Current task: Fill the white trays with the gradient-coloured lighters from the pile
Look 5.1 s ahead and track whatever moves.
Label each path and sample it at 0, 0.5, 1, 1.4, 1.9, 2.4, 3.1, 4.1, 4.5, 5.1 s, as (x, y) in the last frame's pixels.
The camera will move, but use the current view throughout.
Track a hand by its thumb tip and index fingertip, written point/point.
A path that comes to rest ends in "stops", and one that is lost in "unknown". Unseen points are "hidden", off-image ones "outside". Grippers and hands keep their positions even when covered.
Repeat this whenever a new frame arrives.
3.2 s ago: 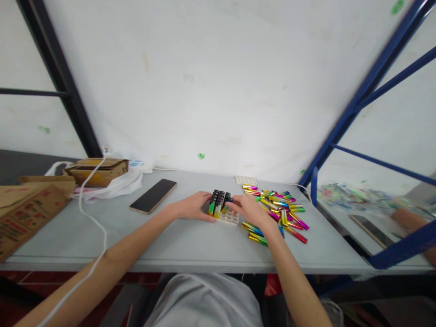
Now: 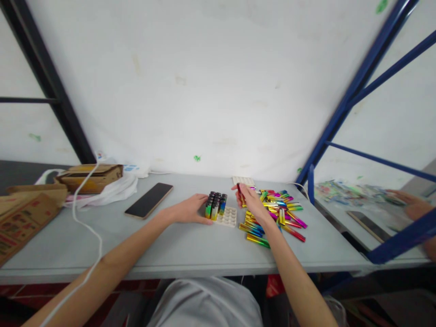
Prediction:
red-gold gradient lighter: (240, 195) (222, 208) stops
silver-gold gradient lighter: (247, 187) (247, 187) (247, 187) (247, 187) (247, 187) (249, 188) (250, 187) (242, 199) (236, 203) (223, 213)
right hand: (238, 183)/(233, 192) (224, 208)/(226, 212) (234, 204)/(236, 207) (253, 199)/(248, 190) (249, 196)/(247, 192) (252, 191)/(249, 188) (251, 180)/(251, 187) (239, 191)/(245, 200) (231, 196)/(239, 205) (221, 215)/(228, 222)

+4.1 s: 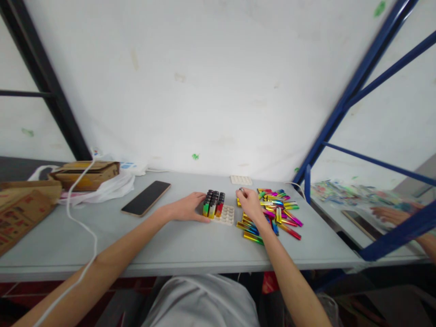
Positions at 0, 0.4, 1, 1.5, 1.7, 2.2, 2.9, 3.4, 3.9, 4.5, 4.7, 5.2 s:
silver-gold gradient lighter: (240, 198) (234, 202) (220, 211) stops
pink-gold gradient lighter: hidden hidden (246, 197) (246, 197) (246, 197) (246, 197) (247, 187) (241, 193) (239, 191) (228, 199) stops
right hand: (237, 189)/(243, 199) (229, 194)/(237, 203) (219, 213)/(225, 220) (253, 195)/(251, 193) (251, 200)/(248, 197) (250, 200)/(247, 198) (249, 177)/(248, 183) (232, 187)/(238, 199) (231, 187)/(230, 194) (227, 197)/(231, 203) (227, 198)/(230, 204) (236, 201)/(233, 200)

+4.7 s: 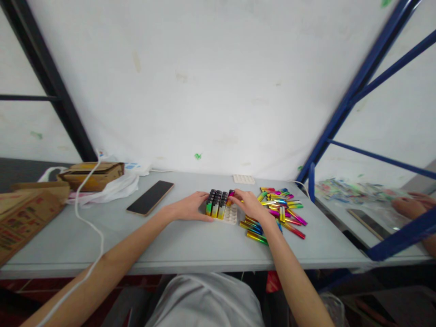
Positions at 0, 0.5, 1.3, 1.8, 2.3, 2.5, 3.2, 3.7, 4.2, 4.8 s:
green-gold gradient lighter: hidden hidden (250, 197) (251, 187) (248, 184) (245, 189) (242, 192) (231, 203) stops
right hand: (229, 197)/(233, 202) (238, 200)/(235, 198) (245, 199)/(244, 200) (248, 184)/(247, 186) (243, 180)/(243, 189) (239, 182)/(244, 195) (236, 186)/(237, 194) (232, 201)/(238, 209) (245, 204)/(245, 202) (246, 204)/(247, 201)

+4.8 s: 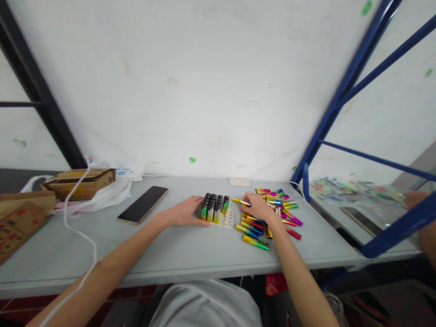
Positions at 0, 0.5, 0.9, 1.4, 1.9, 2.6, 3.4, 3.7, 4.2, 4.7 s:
silver-gold gradient lighter: (241, 202) (243, 194) (239, 193) (240, 195) (238, 196) (225, 208) stops
pink-gold gradient lighter: hidden hidden hidden hidden hidden hidden hidden (261, 205) (256, 198) (245, 196)
right hand: (243, 207)/(244, 204) (240, 196)/(241, 196) (240, 183)/(234, 194) (239, 183)/(242, 200) (235, 183)/(230, 197) (226, 209)/(229, 212) (256, 203)/(255, 205) (259, 211)/(259, 211) (252, 193)/(248, 195) (241, 183)/(239, 188)

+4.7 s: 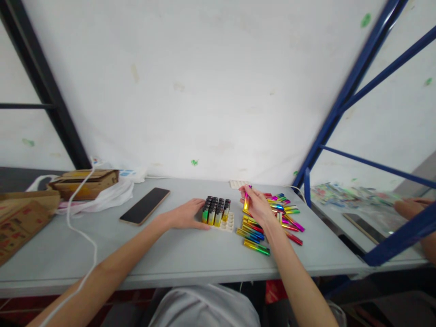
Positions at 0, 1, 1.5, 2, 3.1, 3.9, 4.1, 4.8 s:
pink-gold gradient lighter: (247, 200) (242, 198) (235, 212) (225, 217) stops
blue-gold gradient lighter: (248, 236) (248, 236) (248, 236) (248, 236) (248, 236) (246, 209) (245, 200) (242, 195)
right hand: (243, 187)/(240, 191) (241, 184)/(238, 200) (230, 209)/(236, 214) (225, 221)/(227, 221) (230, 222)/(235, 224) (243, 215)/(245, 214) (247, 196)/(249, 197) (238, 194)/(238, 188)

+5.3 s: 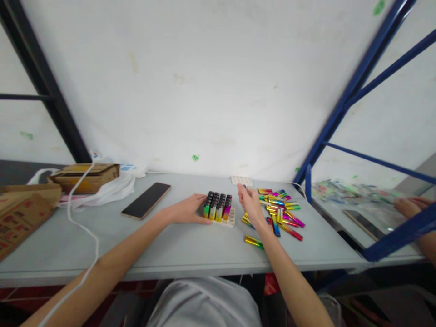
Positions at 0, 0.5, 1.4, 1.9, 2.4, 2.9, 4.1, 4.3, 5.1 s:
blue-gold gradient lighter: (244, 191) (241, 188) (227, 215) (222, 213) stops
green-gold gradient lighter: (255, 243) (255, 243) (255, 243) (255, 243) (254, 233) (244, 186) (244, 191) (241, 190) (230, 204)
right hand: (237, 182)/(242, 197) (235, 184)/(234, 194) (224, 217)/(232, 227) (256, 223)/(257, 224) (247, 232)/(246, 231) (246, 189)/(249, 189) (236, 187)/(239, 199) (234, 186)/(233, 194) (233, 209)/(234, 208)

